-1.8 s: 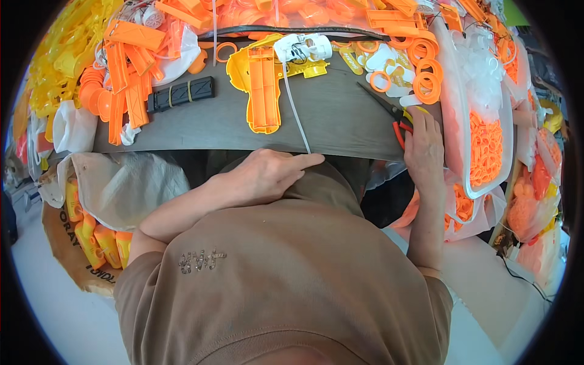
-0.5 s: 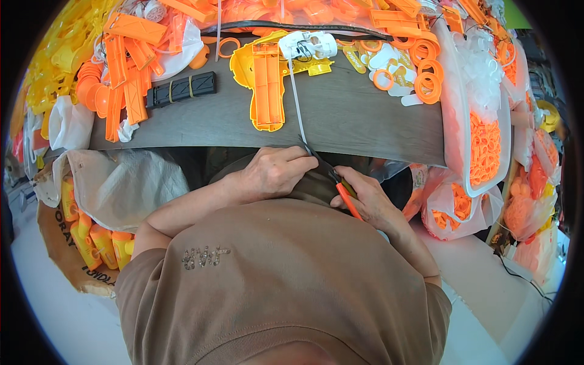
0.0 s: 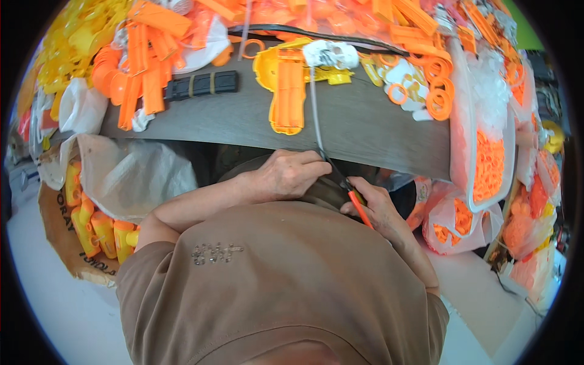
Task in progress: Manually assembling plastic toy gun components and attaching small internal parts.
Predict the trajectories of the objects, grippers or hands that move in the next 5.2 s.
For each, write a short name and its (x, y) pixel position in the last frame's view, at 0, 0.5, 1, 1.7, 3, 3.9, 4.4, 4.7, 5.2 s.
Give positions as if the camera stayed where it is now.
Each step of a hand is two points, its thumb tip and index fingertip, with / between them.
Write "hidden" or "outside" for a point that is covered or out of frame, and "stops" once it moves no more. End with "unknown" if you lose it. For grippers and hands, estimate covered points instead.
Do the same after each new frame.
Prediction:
scissors with red and yellow handles: (347, 185) (389, 182) (412, 128) (434, 125) stops
thin clear tube: (315, 109) (321, 111) (321, 111) (333, 134) (350, 90) (358, 97) (357, 97) (362, 94) (343, 95)
clear round plastic cap: hidden hidden hidden hidden (367, 89) (379, 93) (373, 96) (380, 94) (371, 97)
left hand: (316, 171)/(325, 168) (123, 63)/(124, 54) (69, 76)/(63, 65) (317, 130)/(332, 129) (339, 94)/(341, 89) (348, 98)/(348, 94) stops
right hand: (339, 211)/(345, 184) (381, 198)/(385, 171) (415, 148)/(417, 126) (479, 133)/(478, 124) (377, 98)/(365, 69) (385, 105)/(377, 75) (381, 108)/(375, 76) (390, 107)/(377, 75) (370, 110)/(373, 79)

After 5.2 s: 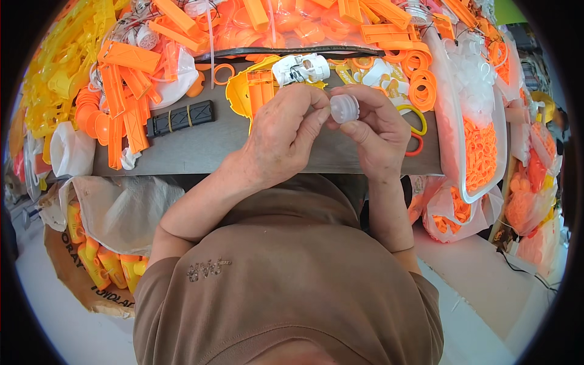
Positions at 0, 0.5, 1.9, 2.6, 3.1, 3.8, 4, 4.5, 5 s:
yellow gun shell half with orange and white mechanism: (261, 86) (261, 86) (261, 86) (261, 86) (261, 86) (253, 120) stops
thin clear tube: (314, 111) (294, 115) (328, 114) (321, 107) (313, 105) (311, 97) (309, 93) stops
clear round plastic cap: (344, 109) (334, 110) (311, 96) (306, 86) (303, 82) (300, 82) stops
left hand: (322, 114)/(321, 110) (318, 114)/(319, 80) (312, 110)/(318, 69) (299, 93)/(316, 76) (291, 91)/(307, 74) (289, 88)/(306, 72) (288, 87)/(300, 69) (288, 83)/(294, 69) (291, 80)/(298, 67)
right hand: (344, 123)/(345, 88) (335, 122)/(342, 94) (323, 96)/(316, 105) (334, 97)/(328, 86) (326, 92)/(319, 82) (335, 93)/(307, 80) (335, 93)/(305, 79) (336, 96)/(304, 80) (335, 99)/(303, 81)

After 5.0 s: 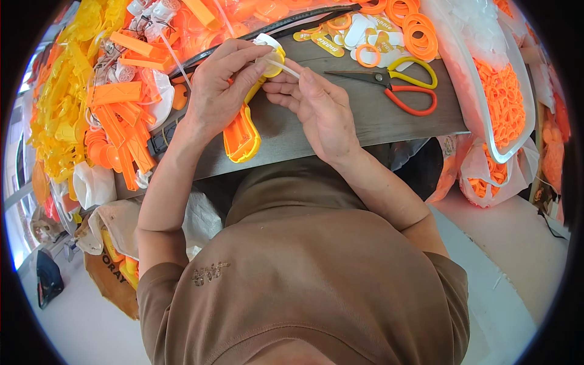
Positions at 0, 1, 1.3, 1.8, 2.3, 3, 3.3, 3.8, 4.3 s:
yellow gun shell half with orange and white mechanism: (241, 119) (268, 89) (260, 88) (260, 88) (268, 94) (267, 97) (266, 99) (262, 93) (263, 93)
thin clear tube: (287, 69) (322, 85) stops
clear round plastic cap: (270, 63) (293, 68) (300, 70) stops
orange ring trigger: hidden hidden hidden (291, 144) (283, 95) (282, 94) (285, 89) (284, 98) (282, 103)
left hand: (262, 65)/(267, 50) (285, 82)/(306, 59) (271, 80)/(286, 58) (274, 138)/(273, 131) (274, 123)/(252, 77) (275, 124)/(258, 76) (274, 123)/(258, 77) (275, 124)/(269, 83) (271, 118)/(272, 93)
right hand: (311, 71)/(278, 61) (491, 111)/(497, 112) (522, 97)/(520, 90) (300, 145)/(293, 129) (299, 111)/(291, 100) (304, 109)/(297, 103) (304, 106)/(300, 98) (297, 111)/(296, 101) (291, 114)/(292, 102)

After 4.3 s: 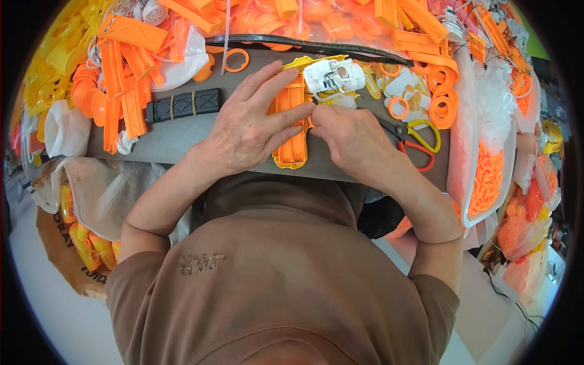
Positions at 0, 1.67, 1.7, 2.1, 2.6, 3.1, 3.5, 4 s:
black battery holder with rubber bands: (183, 106) (183, 106) (183, 106) (196, 99) (117, 51) (260, 26) (264, 45) (251, 43)
left hand: (293, 129)/(306, 107) (106, 85)/(95, 83) (107, 86)/(96, 86) (177, 116)/(179, 86) (109, 68)/(132, 13) (274, 51)/(271, 28) (270, 71)/(255, 36) (253, 74)/(228, 33)
right hand: (315, 133)/(320, 123) (294, 175)/(305, 136) (291, 176)/(303, 136) (286, 168)/(299, 131) (282, 164)/(286, 127) (277, 168)/(279, 134) (270, 169)/(275, 135) (277, 166)/(271, 136)

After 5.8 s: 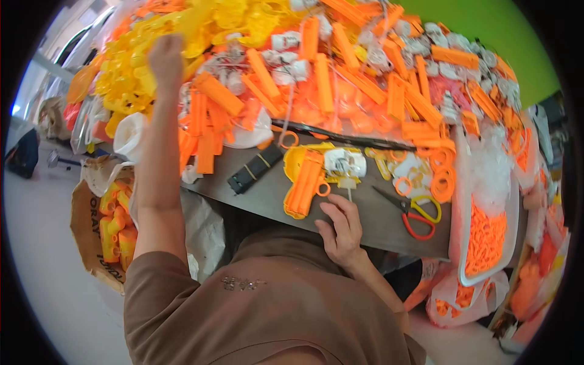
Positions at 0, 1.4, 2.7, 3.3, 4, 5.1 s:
yellow gun shell half with orange and white mechanism: (311, 172) (302, 195) (310, 204) (344, 202) (331, 234) (284, 173)
thin clear tube: (349, 194) (349, 194) hidden hidden hidden (304, 133)
clear round plastic cap: (348, 182) hidden hidden hidden hidden (286, 132)
orange ring trigger: (323, 189) (323, 189) (330, 201) hidden hidden (299, 175)
yellow vented gun shell cover: (190, 23) (331, 163) (332, 171) (335, 225) (337, 219) (266, 169)
left hand: (179, 36)/(179, 40) (315, 184)/(318, 144) (322, 191)/(318, 145) (314, 232)/(329, 192) (319, 231)/(342, 187) (244, 191)/(287, 134)
right hand: (318, 221)/(324, 206) (366, 190)/(369, 179) (349, 195)/(374, 169) (352, 252)/(400, 179) (321, 248)/(362, 197) (320, 232)/(332, 193)

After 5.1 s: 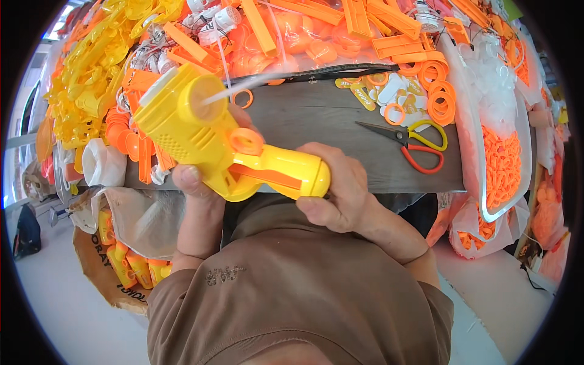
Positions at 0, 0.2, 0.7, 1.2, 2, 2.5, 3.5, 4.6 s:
yellow gun shell half with orange and white mechanism: (228, 146) (233, 144) (257, 161) (283, 172) (296, 177) (296, 166) (295, 182) (283, 202)
thin clear tube: (239, 88) (263, 91) (308, 140) (319, 136) (338, 130) (336, 152) hidden hidden
clear round plastic cap: (206, 99) (223, 106) hidden hidden (305, 131) hidden hidden hidden
orange ring trigger: (246, 141) (263, 142) (291, 175) (298, 173) (311, 168) (323, 171) hidden hidden
yellow vented gun shell cover: (203, 151) (209, 153) (248, 176) (279, 187) (280, 159) (291, 161) (294, 199) (271, 239)
orange collar ring: (394, 114) (394, 114) (394, 114) (394, 114) (382, 124) (326, 140) (330, 181) (318, 222)
left hand: (185, 189)/(219, 97) (210, 183)/(230, 103) (250, 197)/(250, 130) (279, 202)/(285, 139) (267, 152)/(290, 107) (297, 167)/(296, 112) (307, 217)/(297, 141) (286, 251)/(297, 175)
right hand: (295, 203)/(299, 149) (308, 193)/(305, 144) (316, 177)/(339, 101) (298, 190)/(312, 154) (385, 139)/(381, 104) (325, 161)/(329, 122) (327, 195)/(336, 165) (326, 235)/(336, 228)

